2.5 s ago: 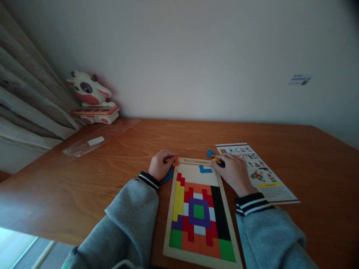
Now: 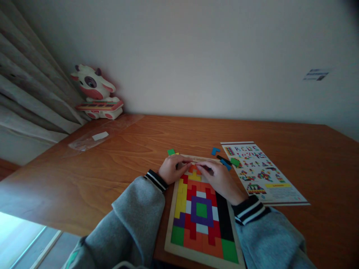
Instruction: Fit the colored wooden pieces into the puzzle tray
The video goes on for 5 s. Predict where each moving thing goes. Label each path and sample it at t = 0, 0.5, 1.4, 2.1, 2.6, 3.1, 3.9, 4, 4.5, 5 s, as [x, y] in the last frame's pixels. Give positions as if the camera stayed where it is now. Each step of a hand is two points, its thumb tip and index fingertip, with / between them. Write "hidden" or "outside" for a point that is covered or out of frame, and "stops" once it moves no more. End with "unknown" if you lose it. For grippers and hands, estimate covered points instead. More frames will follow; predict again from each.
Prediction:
left hand: [190, 164]/[193, 162] [185, 160]/[187, 159] [190, 167]/[190, 166] [192, 168]/[192, 169] [179, 159]/[181, 158] [173, 168]/[177, 160] [172, 163]/[178, 156] [169, 164]/[177, 156] [170, 162]/[173, 159] [167, 158]/[172, 154]
right hand: [199, 167]/[194, 165] [196, 171]/[194, 168] [200, 170]/[198, 171] [200, 171]/[199, 171] [207, 165]/[205, 163] [213, 166]/[215, 158] [210, 170]/[209, 169] [210, 169]/[210, 168] [214, 164]/[212, 166] [213, 164]/[212, 166]

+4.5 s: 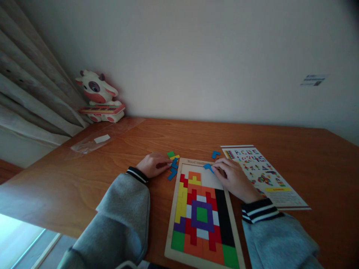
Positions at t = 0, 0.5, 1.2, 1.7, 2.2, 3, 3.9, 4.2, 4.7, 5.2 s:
yellow zigzag wooden piece: [175, 157] [175, 157] [175, 157] [175, 159] [173, 159] [188, 172] [188, 175] [186, 176] [185, 177] [184, 173]
blue T-shaped wooden piece: [174, 164] [174, 164] [169, 173] stops
blue angular wooden piece: [172, 175] [172, 175] [172, 184] stops
left hand: [170, 165]/[173, 163] [168, 161]/[172, 158] [173, 168]/[180, 159] [175, 162]/[175, 156] [173, 161]/[178, 157] [179, 172]/[191, 170] [179, 179]/[188, 179] [179, 179]/[188, 179] [178, 175]/[189, 175] [177, 169]/[187, 165]
right hand: [214, 168]/[212, 169] [213, 168]/[212, 170] [214, 169]/[213, 171] [214, 169]/[213, 172] [213, 169]/[212, 171] [213, 169]/[212, 172] [203, 178]/[198, 175] [198, 181]/[196, 180] [209, 171]/[209, 168] [209, 173]/[206, 168]

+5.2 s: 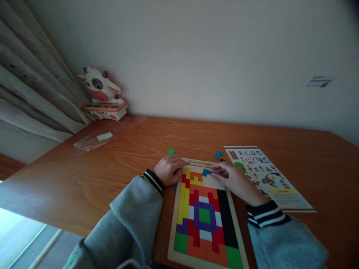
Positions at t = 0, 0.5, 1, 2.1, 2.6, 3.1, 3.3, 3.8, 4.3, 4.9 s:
blue L-shaped wooden piece: [207, 172] [207, 173] [210, 171] [194, 166] stops
black straight wooden piece: [223, 161] [223, 161] [223, 161] [223, 161] [223, 161] [223, 161] [223, 161] [230, 163] [229, 163] [229, 158]
left hand: [180, 169]/[190, 165] [184, 169]/[191, 166] [185, 170]/[193, 167] [180, 168]/[190, 166] [185, 167]/[193, 166] [188, 183]/[202, 180] [190, 181]/[200, 178] [172, 164]/[177, 157] [170, 176]/[174, 161] [171, 177]/[173, 167]
right hand: [212, 173]/[209, 169] [215, 174]/[211, 167] [216, 171]/[213, 164] [211, 171]/[204, 167] [205, 176]/[201, 174] [226, 163]/[231, 157] [234, 162]/[235, 160] [229, 166]/[230, 163] [231, 164]/[229, 164] [233, 158]/[230, 159]

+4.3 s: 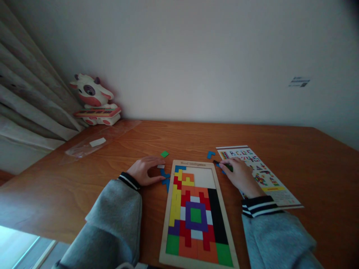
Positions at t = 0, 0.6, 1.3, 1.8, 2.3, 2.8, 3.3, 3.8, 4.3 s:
black straight wooden piece: [219, 163] [219, 158] [201, 180] [200, 184] [200, 185] stops
blue T-shaped wooden piece: [165, 176] [165, 176] [165, 176] [165, 176] [165, 175] [164, 173] [166, 173] [163, 159] [164, 153]
blue angular wooden piece: [167, 184] [167, 184] [167, 184] [167, 184] [167, 184] [165, 178] [163, 172] [160, 167] [160, 167]
left hand: [163, 179]/[167, 164] [163, 179]/[166, 170] [166, 180]/[171, 172] [167, 180]/[170, 172] [167, 185]/[172, 172] [162, 175]/[171, 170] [166, 175]/[169, 171] [163, 161]/[161, 158] [165, 156]/[164, 155]
right hand: [222, 163]/[221, 163] [223, 158]/[221, 158] [204, 178]/[202, 180] [202, 183]/[204, 184] [203, 181]/[205, 184] [211, 163]/[209, 165] [211, 163]/[210, 163] [220, 163]/[223, 162] [225, 165]/[225, 163]

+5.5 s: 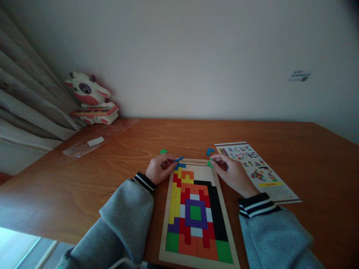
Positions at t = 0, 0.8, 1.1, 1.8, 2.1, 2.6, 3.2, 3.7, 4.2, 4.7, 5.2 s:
green square wooden piece: [210, 164] [209, 172] [213, 165] [228, 157] [226, 157] [222, 159] [218, 161] stops
blue T-shaped wooden piece: [179, 160] [178, 164] [177, 159] [159, 145] [162, 152] [168, 156] [167, 152] [187, 165] [196, 165] [193, 164] [195, 162]
left hand: [177, 163]/[177, 160] [177, 166]/[179, 163] [176, 165]/[178, 159] [158, 148]/[157, 142] [160, 162]/[164, 155] [167, 167]/[170, 159] [167, 162]/[169, 155] [182, 169]/[180, 160] [165, 175]/[169, 166] [161, 171]/[164, 167] [166, 169]/[169, 167]
right hand: [212, 162]/[210, 160] [208, 169]/[205, 169] [213, 160]/[211, 159] [230, 155]/[228, 151] [225, 158]/[224, 155] [221, 163]/[219, 157] [218, 161]/[216, 158] [205, 165]/[203, 159] [199, 167]/[199, 162] [197, 167]/[195, 163] [199, 165]/[198, 163]

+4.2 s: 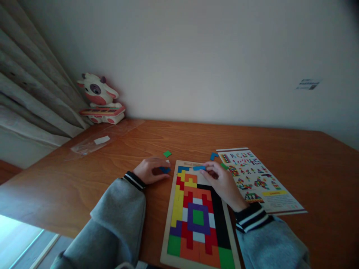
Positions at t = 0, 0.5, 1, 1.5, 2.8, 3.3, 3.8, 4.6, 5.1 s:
blue T-shaped wooden piece: [200, 168] [197, 167] [199, 166] [206, 161] [196, 171] [211, 159] [221, 156] [215, 159] [220, 158]
left hand: [169, 177]/[173, 167] [165, 172]/[168, 168] [170, 171]/[173, 169] [173, 167]/[171, 161] [187, 178]/[191, 177] [181, 172]/[185, 170] [171, 163]/[172, 156] [170, 161]/[172, 158] [171, 162]/[172, 160]
right hand: [203, 171]/[203, 166] [201, 171]/[199, 166] [203, 169]/[201, 167] [209, 163]/[208, 161] [198, 169]/[196, 167] [215, 162]/[213, 159] [225, 158]/[224, 156] [217, 161]/[216, 159] [217, 161]/[215, 156]

